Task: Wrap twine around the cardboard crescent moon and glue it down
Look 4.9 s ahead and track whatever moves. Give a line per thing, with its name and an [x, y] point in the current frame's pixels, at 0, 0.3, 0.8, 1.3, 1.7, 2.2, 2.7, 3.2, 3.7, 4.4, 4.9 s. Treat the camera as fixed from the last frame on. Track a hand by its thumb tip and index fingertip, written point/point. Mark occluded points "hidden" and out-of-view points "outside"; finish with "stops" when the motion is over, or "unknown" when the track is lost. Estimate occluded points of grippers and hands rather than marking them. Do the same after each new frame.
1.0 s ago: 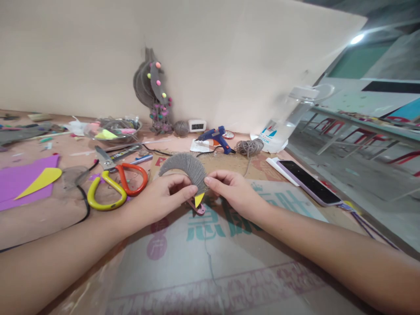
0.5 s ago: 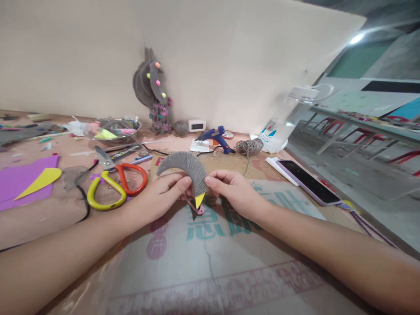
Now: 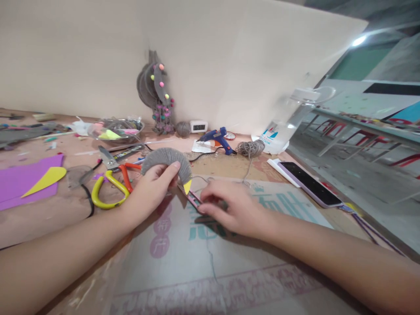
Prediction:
twine-wrapped crescent moon with yellow tip: [176, 160] [177, 161] [180, 163] [182, 167] stops
small metal thread snips: [196, 203] [191, 205] [184, 228] [206, 190] [201, 194] stops
left hand: [180, 163]/[176, 183] [183, 165]/[176, 184] [185, 169]/[180, 183] [189, 175]/[183, 190] [190, 176]/[182, 193] [191, 178]/[183, 198] stops
right hand: [201, 205]/[201, 199] [201, 213]/[200, 209] [199, 225]/[184, 221] [210, 191]/[202, 181] [207, 195]/[202, 189] [206, 198]/[201, 191] stops

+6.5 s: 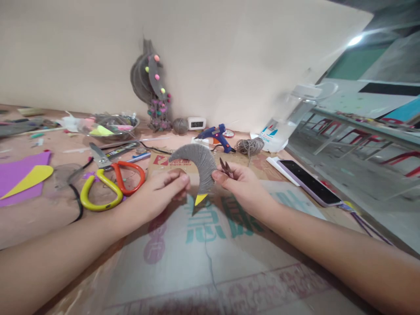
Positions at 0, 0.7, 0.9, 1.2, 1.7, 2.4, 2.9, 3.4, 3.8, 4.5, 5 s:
twine-wrapped crescent moon with yellow tip: [202, 158] [203, 159] [200, 161] [201, 159] [203, 156] [202, 159] [193, 167] [190, 170] [185, 166] [179, 162] [185, 161]
small metal thread snips: [227, 171] [230, 179] [229, 182] [228, 180] [230, 178] [229, 169] [220, 179] [217, 182] [214, 186] [227, 172] [225, 181]
left hand: [189, 178]/[186, 193] [204, 203]/[192, 205] [201, 198]/[191, 205] [194, 198]/[192, 203] [196, 192]/[194, 205] [187, 173]/[189, 168] [199, 191]/[188, 203] [195, 181]/[187, 196] [192, 178]/[185, 192] [186, 170]/[176, 187] [189, 171]/[182, 188]
right hand: [211, 173]/[215, 180] [214, 177]/[217, 183] [213, 179]/[216, 184] [212, 176]/[215, 183] [214, 173]/[218, 181] [215, 170]/[217, 179] [205, 179]/[210, 189] [202, 183]/[204, 193] [195, 190]/[201, 190] [213, 171]/[215, 178] [206, 181]/[207, 186]

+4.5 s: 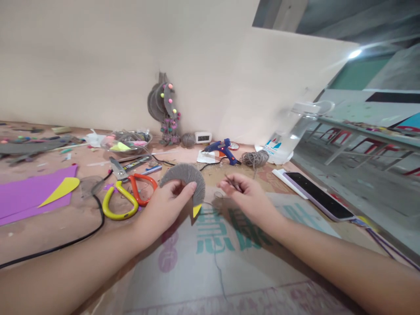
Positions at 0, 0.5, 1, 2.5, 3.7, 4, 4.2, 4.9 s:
twine-wrapped crescent moon with yellow tip: [190, 175] [196, 175] [202, 181] stops
small metal thread snips: [234, 185] [232, 193] stops
left hand: [197, 182]/[188, 198] [200, 184]/[193, 199] [205, 191]/[201, 208] [204, 190]/[201, 207] [204, 194]/[204, 195] [205, 197]/[207, 193] [204, 192]/[203, 199] [207, 198]/[207, 200]
right hand: [221, 184]/[223, 190] [215, 193]/[216, 198] [212, 196]/[218, 205] [213, 196]/[217, 204] [213, 196]/[222, 204] stops

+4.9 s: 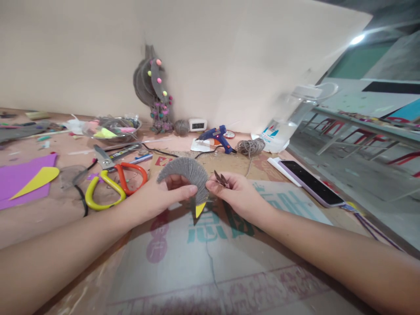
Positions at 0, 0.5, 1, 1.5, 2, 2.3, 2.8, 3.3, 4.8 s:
left hand: [198, 187]/[198, 189] [199, 187]/[196, 192] [197, 186]/[194, 195] [183, 192]/[181, 194] [189, 193]/[184, 186] [195, 180]/[192, 190] [193, 176]/[193, 190] [191, 175]/[192, 186] [194, 174]/[196, 177]
right hand: [205, 182]/[214, 193] [206, 183]/[214, 193] [205, 181]/[214, 192] [209, 177]/[218, 187] [210, 176]/[217, 187] [206, 179]/[215, 190] [206, 182]/[209, 191] [202, 186]/[208, 194] [200, 183]/[197, 187]

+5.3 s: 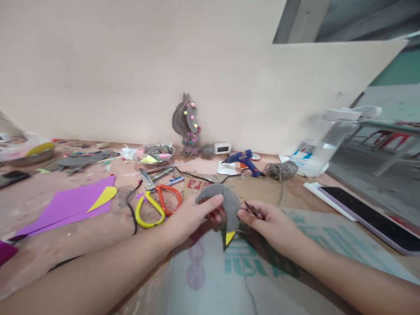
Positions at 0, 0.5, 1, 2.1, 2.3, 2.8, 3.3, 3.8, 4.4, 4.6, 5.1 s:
twine-wrapped crescent moon with yellow tip: [226, 195] [229, 197] [227, 201] [227, 202] [227, 201] [232, 202] [234, 200] [232, 203] [231, 198] stops
small metal thread snips: [253, 211] [262, 207] [242, 217] [237, 221] [239, 221] [256, 215] [258, 209] stops
left hand: [226, 196]/[225, 213] [229, 200]/[226, 210] [229, 204]/[225, 217] [229, 206]/[224, 221] [229, 206]/[226, 220] [233, 211]/[227, 224] [234, 216]/[232, 227] [228, 205]/[229, 220] [233, 212]/[225, 223] [233, 210]/[225, 224] [232, 213]/[228, 227]
right hand: [237, 212]/[238, 221] [253, 210]/[247, 198] [249, 218]/[243, 212] [247, 224]/[242, 217] [248, 224]/[242, 213] [240, 215]/[245, 224] [244, 214]/[248, 220] [241, 215]/[243, 224] [242, 214]/[243, 220] [241, 215]/[243, 223] [243, 213]/[244, 221]

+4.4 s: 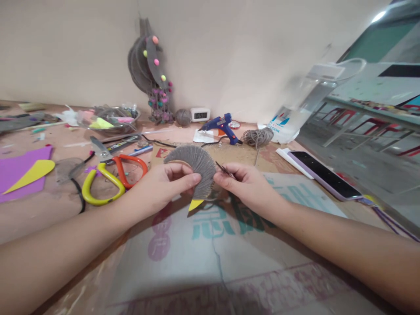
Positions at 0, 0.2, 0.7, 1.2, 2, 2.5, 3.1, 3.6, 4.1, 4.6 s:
twine-wrapped crescent moon with yellow tip: [201, 161] [202, 161] [202, 160] [202, 159] [197, 158] [193, 156] [194, 158] [195, 158] [196, 158] [190, 151]
small metal thread snips: [226, 172] [226, 175] [227, 172] [228, 172] [232, 175] [215, 179] [215, 184] [213, 184] [234, 175] [227, 184]
left hand: [202, 175]/[193, 188] [202, 174]/[193, 190] [201, 178]/[196, 193] [201, 180]/[197, 192] [200, 170]/[194, 183] [197, 169]/[192, 181] [199, 171]/[192, 185] [199, 172]/[193, 186] [200, 170]/[195, 182] [198, 167]/[190, 181]
right hand: [212, 177]/[214, 184] [211, 179]/[214, 187] [213, 176]/[215, 185] [214, 176]/[216, 185] [213, 176]/[218, 181] [220, 184]/[215, 173] [219, 188]/[215, 180] [219, 187]/[215, 182] [212, 176]/[212, 179] [211, 187]/[209, 188]

